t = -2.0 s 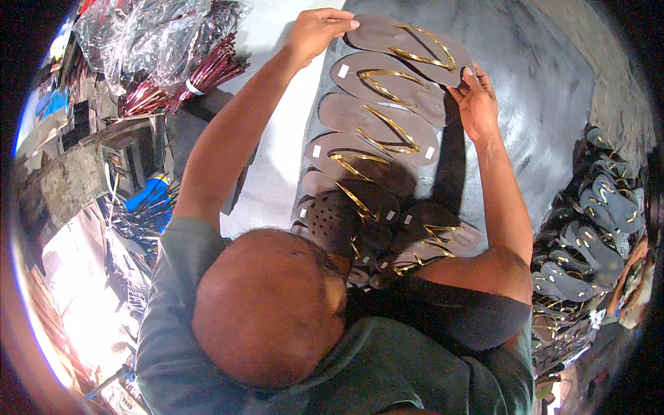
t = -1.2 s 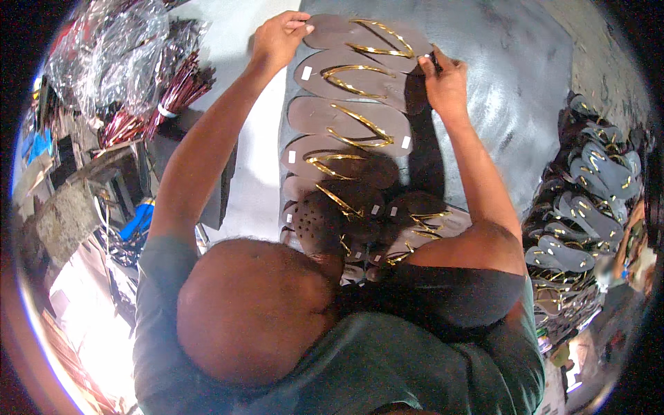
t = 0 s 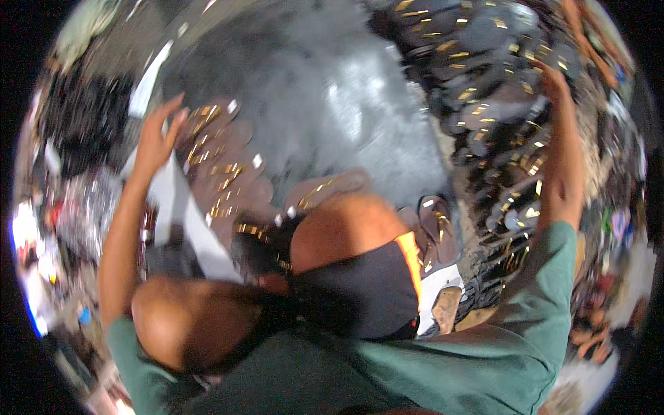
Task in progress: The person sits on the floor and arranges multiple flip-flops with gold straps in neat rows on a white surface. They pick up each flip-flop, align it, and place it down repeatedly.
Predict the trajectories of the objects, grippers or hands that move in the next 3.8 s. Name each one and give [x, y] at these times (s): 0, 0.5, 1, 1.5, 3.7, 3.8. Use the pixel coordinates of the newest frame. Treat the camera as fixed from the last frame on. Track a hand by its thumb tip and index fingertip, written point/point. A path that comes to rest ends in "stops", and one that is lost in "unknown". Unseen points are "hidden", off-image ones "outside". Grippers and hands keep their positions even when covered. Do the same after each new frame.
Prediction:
brown flip-flop with gold straps: hidden hidden [344, 147] [233, 153] [199, 100] [199, 100]
left hand: [184, 117]/[180, 100] [225, 137]/[223, 120] [277, 145]/[281, 111] [219, 168]/[225, 151] [172, 144]/[167, 137] [172, 145]/[167, 137]
right hand: [529, 60]/[531, 65] [566, 58]/[569, 53] [408, 168]/[404, 140] [299, 147]/[289, 118] outside outside/[535, 12]

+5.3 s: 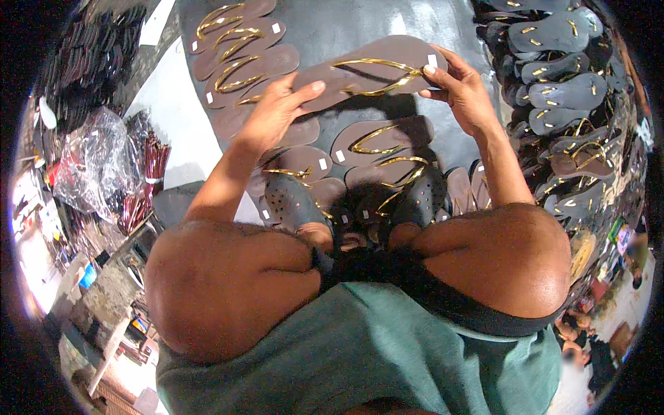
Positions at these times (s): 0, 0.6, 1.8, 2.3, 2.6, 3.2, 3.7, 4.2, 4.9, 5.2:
brown flip-flop with gold straps: [368, 73] [373, 103] [356, 186] stops
brown flip-flop with gold straps: hidden hidden [554, 98] [484, 81] [360, 73] [297, 70] [376, 84] [383, 75] [375, 102] [376, 102]
dark gray flip-flop with gold studs: hidden hidden hidden hidden [453, 20] [525, 28] hidden hidden hidden hidden
left hand: [319, 84]/[319, 74] [333, 114]/[323, 105] [326, 172]/[323, 148] [362, 66]/[377, 74] [347, 121]/[357, 105] [300, 112]/[305, 98] [344, 119]/[331, 66] [330, 90]/[330, 82] [337, 110]/[330, 94] [335, 110]/[329, 96]
right hand: [429, 68]/[426, 48] [417, 98]/[418, 84] [583, 76]/[611, 101] [535, 59]/[549, 37] [392, 59]/[440, 1] [492, 50]/[538, 48] [471, 67]/[464, 60] [448, 68]/[441, 52] [425, 97]/[426, 85] [424, 96]/[426, 83]

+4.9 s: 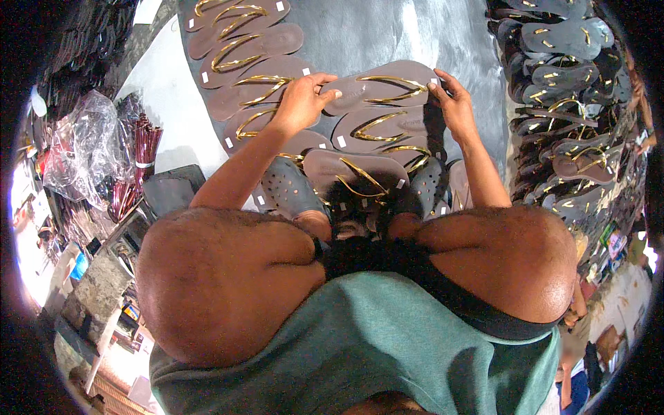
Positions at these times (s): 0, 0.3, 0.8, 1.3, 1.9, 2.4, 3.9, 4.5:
brown flip-flop with gold straps: [355, 173] [355, 173] [355, 173] [355, 172] [362, 146] [357, 150] [350, 149] [350, 149]
brown flip-flop with gold straps: hidden hidden hidden hidden hidden hidden [369, 30] [375, 42]
left hand: [339, 95]/[333, 78] [337, 94]/[331, 80] [334, 101]/[336, 83] [329, 175]/[331, 154] [322, 141]/[318, 128] [318, 140]/[315, 115] [310, 36]/[308, 26] [324, 46]/[318, 42]
right hand: [431, 86]/[431, 75] [429, 85]/[432, 72] [426, 94]/[435, 75] [397, 176]/[402, 162] [424, 125]/[430, 100] [606, 86]/[625, 104] [437, 28]/[436, 17] [432, 37]/[436, 25]

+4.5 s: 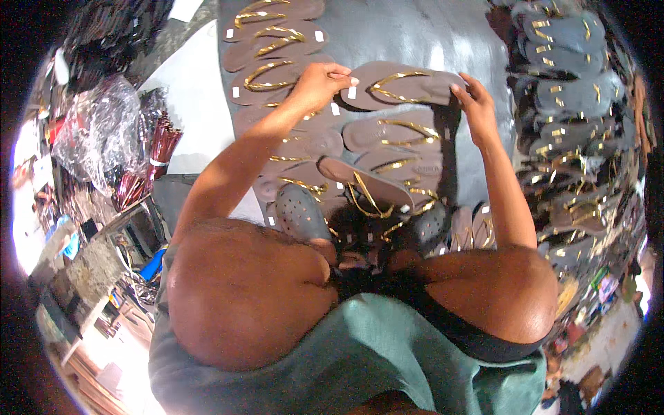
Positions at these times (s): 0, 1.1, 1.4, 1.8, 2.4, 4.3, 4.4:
brown flip-flop with gold straps: [403, 86] [402, 93] [400, 97] [399, 97] [408, 88] [387, 183] [388, 184]
left hand: [355, 83]/[349, 77] [355, 92]/[350, 83] [352, 93]/[347, 84] [349, 93]/[344, 86] [359, 76]/[357, 77] [351, 168]/[352, 140] [348, 171]/[348, 144]
right hand: [455, 88]/[460, 76] [451, 93]/[459, 84] [447, 97]/[456, 89] [444, 97]/[453, 88] [479, 88]/[477, 84] [601, 94]/[610, 105] [601, 89]/[612, 103]

